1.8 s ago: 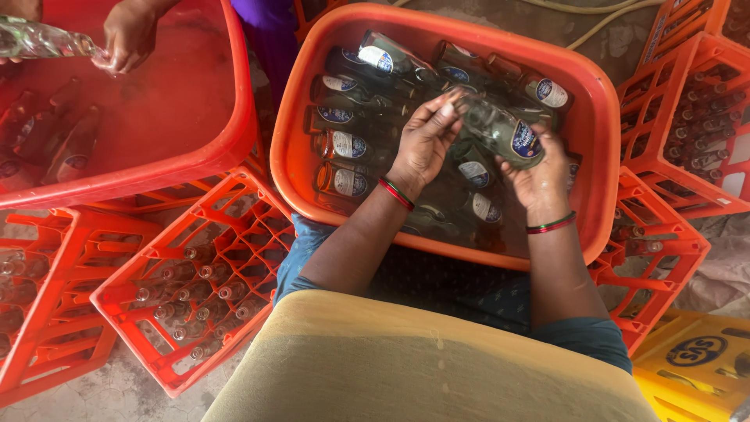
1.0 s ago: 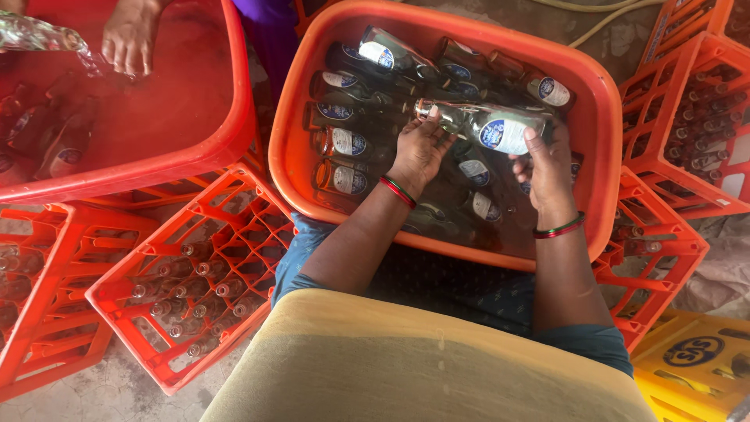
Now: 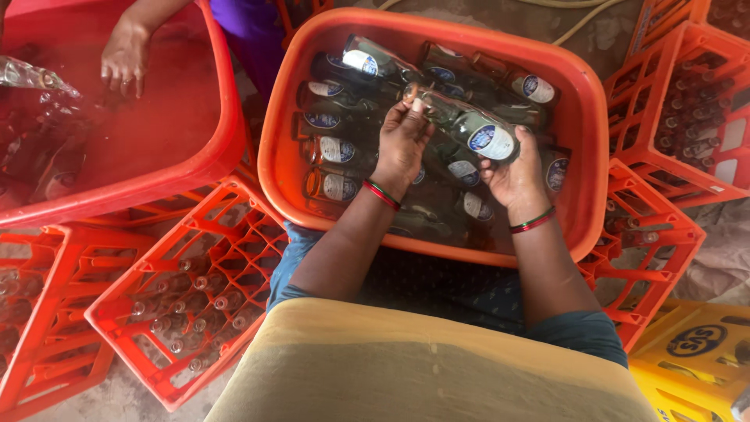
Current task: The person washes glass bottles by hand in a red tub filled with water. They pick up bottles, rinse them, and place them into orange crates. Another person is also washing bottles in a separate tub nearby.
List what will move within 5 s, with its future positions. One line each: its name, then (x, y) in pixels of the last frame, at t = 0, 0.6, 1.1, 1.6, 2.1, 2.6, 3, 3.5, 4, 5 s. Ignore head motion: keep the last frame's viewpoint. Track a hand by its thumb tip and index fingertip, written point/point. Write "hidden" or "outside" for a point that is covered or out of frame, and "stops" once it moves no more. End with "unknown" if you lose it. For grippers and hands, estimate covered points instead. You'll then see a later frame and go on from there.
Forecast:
clear glass bottle with blue and white label: (471, 127) (487, 125) (493, 127) (497, 128) (503, 132) (502, 134) (502, 136) (505, 133) (650, 170) (592, 228)
left hand: (421, 104)/(417, 102) (422, 112)/(429, 113) (428, 123)/(434, 120) (429, 124)/(441, 123) (434, 136)/(451, 133) (438, 137)/(456, 139) (438, 136)/(456, 139) (458, 131)/(465, 125) (612, 183)/(651, 127) (376, 129)/(370, 116)
right hand: (526, 125)/(494, 132) (543, 115)/(535, 115) (544, 115)/(544, 113) (541, 120)/(553, 107) (526, 128)/(548, 111) (517, 133)/(545, 109) (512, 137)/(543, 111) (554, 133)/(559, 119) (606, 177)/(669, 161) (583, 233)/(595, 231)

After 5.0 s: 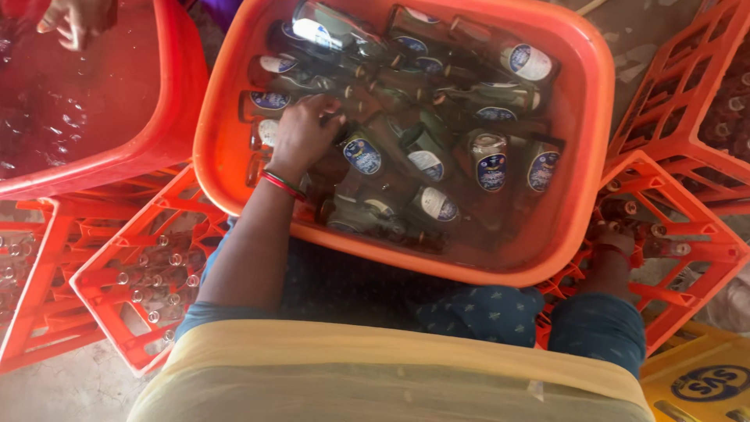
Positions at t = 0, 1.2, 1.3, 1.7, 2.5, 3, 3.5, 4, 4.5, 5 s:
clear glass bottle with blue and white label: hidden hidden hidden (372, 146) (392, 134) (447, 195) (454, 218) (441, 227) stops
clear glass bottle with blue and white label: hidden hidden hidden hidden hidden hidden hidden (334, 96) (406, 102) (435, 121)
left hand: (340, 119)/(334, 104) (386, 132)/(400, 106) (383, 130)/(398, 104) (322, 113)/(342, 79) (365, 114)/(352, 51) (337, 93)/(344, 88) (377, 105)/(371, 101) (381, 95)/(380, 89) (370, 65)/(343, 44) (393, 100)/(396, 95)
right hand: (599, 228)/(615, 226) (498, 127)/(500, 124) (501, 127)/(502, 124) (496, 124)/(496, 121) (418, 166)/(439, 119) (486, 218)/(492, 170) (490, 202)/(500, 171) (477, 139)/(494, 125) (444, 120)/(446, 118) (510, 120)/(506, 119)

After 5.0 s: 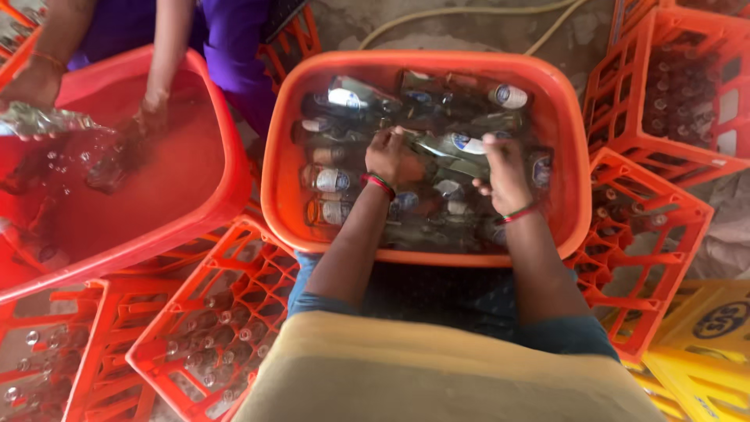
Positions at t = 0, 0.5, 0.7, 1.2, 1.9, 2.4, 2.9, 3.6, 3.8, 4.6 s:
clear glass bottle with blue and white label: (455, 150) (465, 150) (465, 148) (466, 155) (485, 145) (491, 148) (478, 145) (492, 143) (467, 150) (467, 143)
left hand: (415, 138)/(416, 134) (432, 148)/(425, 138) (420, 123)/(424, 130) (410, 132)/(415, 134) (417, 132)/(414, 130) (424, 129)/(423, 129) (424, 128)/(422, 120) (433, 122)/(434, 120) (424, 129)/(423, 124) (413, 115)/(417, 116)
right hand: (520, 140)/(513, 140) (519, 133)/(512, 135) (528, 127)/(510, 134) (521, 136)/(510, 137) (528, 125)/(515, 134) (535, 127)/(515, 134) (525, 132)/(501, 139) (536, 132)/(512, 140) (525, 131)/(508, 139) (514, 133)/(492, 143)

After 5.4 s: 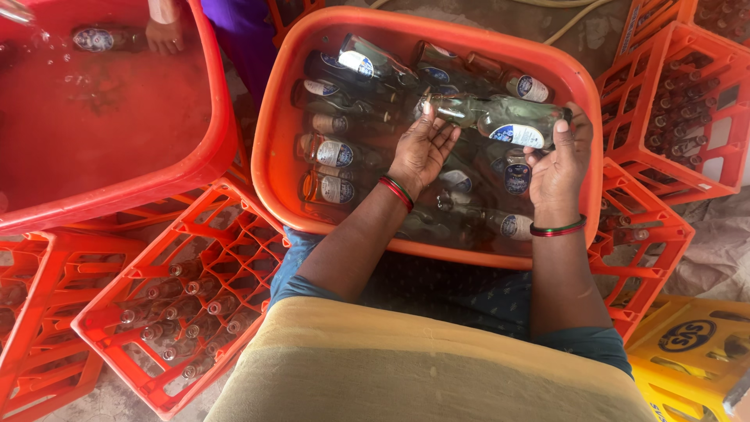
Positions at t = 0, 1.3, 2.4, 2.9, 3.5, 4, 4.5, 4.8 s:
clear glass bottle with blue and white label: (502, 120) (509, 121) (487, 122) (488, 126) stops
left hand: (427, 108)/(440, 109) (430, 113)/(445, 116) (436, 111)/(438, 101) (424, 113)/(430, 115) (425, 114)/(430, 121) (427, 117)/(432, 122) stops
right hand: (564, 120)/(568, 107) (570, 120)/(577, 108) (532, 136)/(507, 127) (539, 133)/(542, 121) (540, 130)/(546, 120) (541, 127)/(552, 116) (540, 127)/(554, 112) (541, 128)/(557, 112)

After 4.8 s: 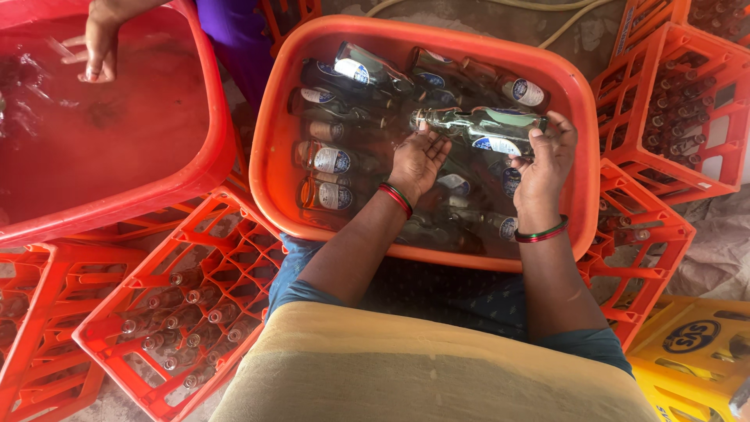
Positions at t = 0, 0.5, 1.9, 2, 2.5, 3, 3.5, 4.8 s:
clear glass bottle with blue and white label: (490, 129) (496, 131) (489, 126) (483, 122) (600, 169) (643, 225) hidden hidden
left hand: (425, 126)/(432, 128) (429, 129)/(441, 130) (444, 122)/(440, 116) (461, 132)/(444, 106) (568, 219)/(599, 132) (490, 158)/(491, 134) (352, 123)/(346, 108) (431, 137)/(389, 75)
right hand: (536, 131)/(552, 115) (535, 135)/(558, 112) (528, 138)/(545, 117) (527, 140)/(533, 125) (585, 165)/(613, 132) (642, 216)/(666, 220) (592, 240)/(602, 242) (452, 154)/(454, 145)

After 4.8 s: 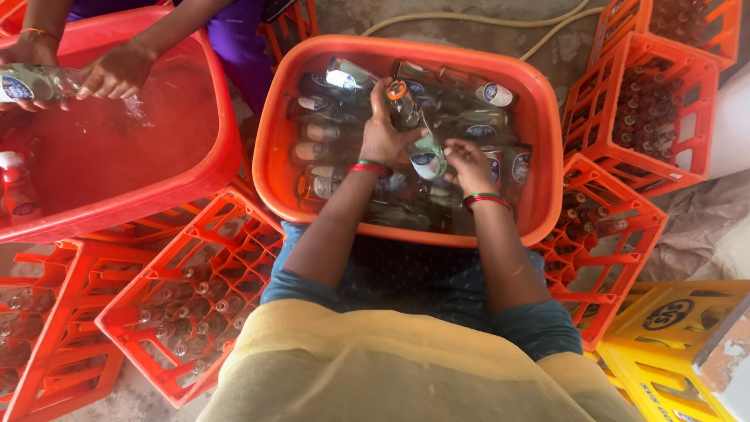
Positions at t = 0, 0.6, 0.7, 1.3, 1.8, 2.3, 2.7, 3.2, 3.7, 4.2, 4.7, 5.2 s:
glass bottle with orange-stained mouth: (417, 132) (441, 133) (450, 136) (447, 143) (441, 141) (417, 139) (406, 126) (389, 131) (380, 136) (372, 141) (363, 146) (363, 146)
clear glass bottle with blue and white label: hidden hidden hidden hidden hidden (354, 116) (349, 96) (352, 103) (421, 125) (442, 145) (448, 146) (463, 154)
left hand: (425, 134)/(385, 81) (398, 132)/(401, 102) (371, 129)/(367, 128) (369, 158)/(362, 150) (370, 123)/(364, 100) (364, 98)/(341, 77) (356, 78)/(334, 49) (361, 82)/(342, 59) (406, 82)/(383, 72) (417, 114)/(416, 118) (415, 120)/(416, 119) (427, 134)/(421, 131)
right hand: (446, 150)/(447, 143) (442, 171)/(463, 141) (454, 171)/(473, 141) (448, 176)/(476, 145) (446, 174)/(469, 140) (430, 163)/(436, 131) (418, 152)/(426, 119) (403, 149)/(406, 123) (464, 146)/(452, 146) (498, 136)/(479, 145) (496, 137)/(494, 141) (511, 143)/(498, 148)

